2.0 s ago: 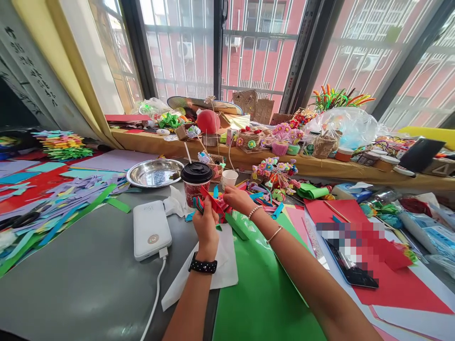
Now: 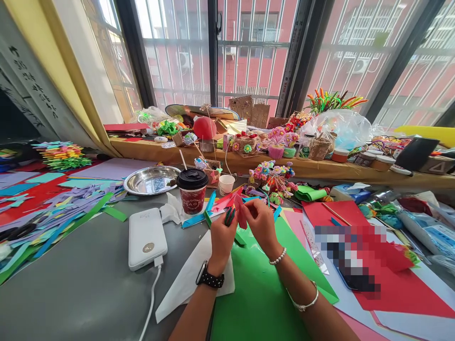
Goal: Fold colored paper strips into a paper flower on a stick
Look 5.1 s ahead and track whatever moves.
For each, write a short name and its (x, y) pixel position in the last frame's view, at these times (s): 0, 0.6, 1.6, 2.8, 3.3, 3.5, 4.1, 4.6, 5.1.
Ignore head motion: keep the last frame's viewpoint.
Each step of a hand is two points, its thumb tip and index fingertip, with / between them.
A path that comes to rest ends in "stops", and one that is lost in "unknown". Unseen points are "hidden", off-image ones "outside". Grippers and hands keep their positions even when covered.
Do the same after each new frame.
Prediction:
stack of folded colored paper strips: (229, 217) (230, 217) (227, 215) (208, 208) (221, 212) (221, 212) (207, 210) (201, 212) (212, 211)
red folded paper strip: (240, 210) (238, 209) (237, 207) (222, 203) (230, 207) (227, 206) (220, 204) (215, 202) (225, 203)
blue folded paper strip: hidden hidden hidden hidden (239, 210) (237, 210) (264, 195) (254, 200) (243, 205)
left hand: (238, 213)/(239, 217) (238, 214)/(238, 218) (237, 212)/(237, 215) (221, 205)/(222, 204) (235, 210)/(234, 211) (235, 209)/(233, 211) (219, 205)/(220, 205) (214, 204)/(216, 205) (223, 208)/(223, 208)
right hand: (242, 205)/(242, 210) (241, 206)/(241, 211) (241, 215)/(242, 218) (252, 198)/(250, 199) (241, 205)/(243, 208) (240, 207)/(241, 209) (266, 192)/(266, 194) (238, 210)/(233, 211) (244, 204)/(245, 204)

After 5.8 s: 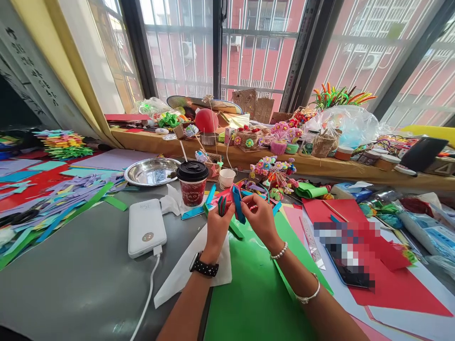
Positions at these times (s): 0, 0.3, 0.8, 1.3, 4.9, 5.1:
stack of folded colored paper strips: (223, 206) (226, 207) (226, 208) (231, 212) (194, 202) (189, 202)
blue folded paper strip: (238, 204) (241, 203) (240, 205) (242, 210) (208, 193) (202, 192)
green folded paper strip: (236, 230) (236, 230) (236, 230) (236, 230) (236, 230) (231, 220)
left hand: (237, 204)/(237, 205) (239, 204)/(239, 211) (238, 206)/(238, 209) (241, 208)/(239, 217) (210, 197)/(210, 202) (204, 195)/(203, 202)
right hand: (242, 203)/(242, 205) (245, 202)/(245, 204) (244, 200)/(245, 201) (244, 202)/(243, 204) (244, 209)/(241, 211) (234, 230)/(232, 218)

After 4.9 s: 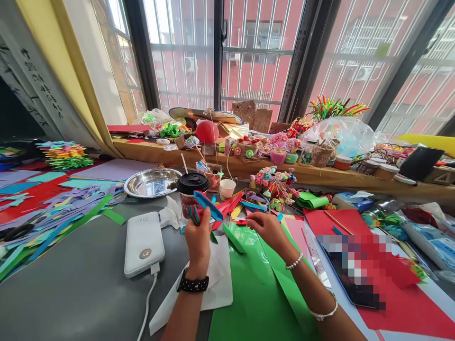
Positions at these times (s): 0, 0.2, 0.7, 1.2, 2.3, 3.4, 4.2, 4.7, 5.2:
stack of folded colored paper strips: (195, 215) (190, 216) (205, 216) (217, 217) (189, 216) (230, 220) (237, 224) (240, 225) (243, 225)
blue folded paper strip: (208, 206) (203, 205) (217, 208) (230, 211) (202, 206) hidden hidden hidden hidden
green folded paper strip: (234, 239) (233, 237) (247, 225) (255, 222) hidden (248, 225) (255, 230) (262, 235) (264, 236)
left hand: (211, 210)/(210, 215) (204, 208)/(203, 216) (217, 211)/(217, 216) (229, 215)/(228, 216) (201, 209)/(203, 214) (242, 222)/(241, 225) (249, 225)/(248, 231) (256, 228)/(251, 235) (255, 229)/(247, 236)
right hand: (245, 222)/(243, 224) (235, 245)/(233, 231) (251, 225)/(246, 218) (254, 213)/(253, 216) (217, 229)/(216, 232) (249, 227)/(253, 235) (253, 218)/(254, 226) (256, 215)/(245, 219) (258, 213)/(244, 217)

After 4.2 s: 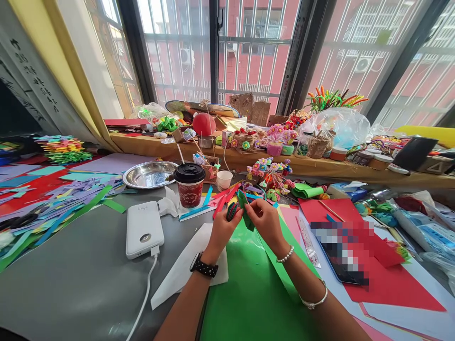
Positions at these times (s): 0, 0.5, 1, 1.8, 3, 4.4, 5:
green folded paper strip: (245, 210) (249, 214) (251, 214) (256, 218) (245, 209) stops
left hand: (244, 211)/(243, 218) (249, 214)/(245, 221) (249, 214)/(241, 221) (256, 219)/(245, 226) (247, 210)/(244, 214) (251, 212)/(249, 213) (252, 214)/(249, 217)
right hand: (247, 205)/(248, 212) (249, 201)/(239, 206) (252, 200)/(238, 204) (262, 198)/(251, 193) (254, 199)/(253, 195) (252, 202)/(253, 204) (251, 204)/(248, 207)

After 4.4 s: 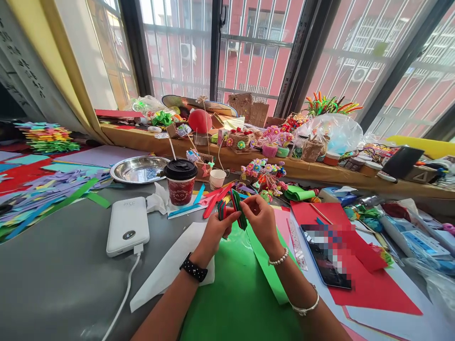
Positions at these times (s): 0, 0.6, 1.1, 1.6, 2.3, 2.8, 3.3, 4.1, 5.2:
green folded paper strip: (239, 209) (239, 210) (240, 212) (237, 210) (226, 201) (222, 200) (230, 200) (235, 203) hidden
right hand: (243, 203)/(244, 205) (242, 205)/(239, 208) (242, 211)/(245, 217) (243, 213)/(243, 215) (239, 213)/(237, 218) (235, 214)/(234, 217) (235, 215)/(235, 218) (238, 212)/(236, 220) (232, 218)/(235, 228)

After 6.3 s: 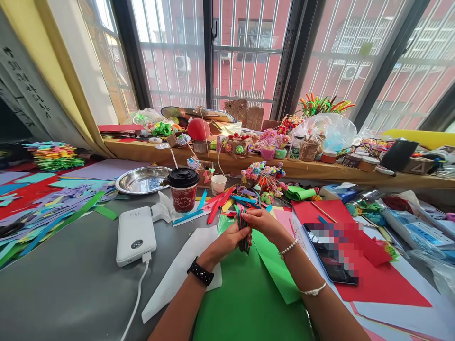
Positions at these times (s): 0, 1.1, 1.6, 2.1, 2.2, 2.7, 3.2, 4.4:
stack of folded colored paper strips: (243, 231) (248, 238) (248, 228) (247, 223) (247, 222) (243, 222) (243, 215) (238, 226)
left hand: (252, 228)/(251, 233) (254, 237)/(255, 245) (255, 237)/(250, 245) (251, 235)/(247, 243) (249, 235)/(246, 245) (241, 238)/(243, 247) (248, 220)/(246, 211) (236, 217)/(234, 232)
right hand: (242, 216)/(246, 226) (241, 214)/(237, 226) (239, 211)/(239, 223) (239, 211)/(240, 228) (237, 216)/(236, 227) (239, 221)/(233, 231) (253, 202)/(246, 205) (244, 219)/(242, 217)

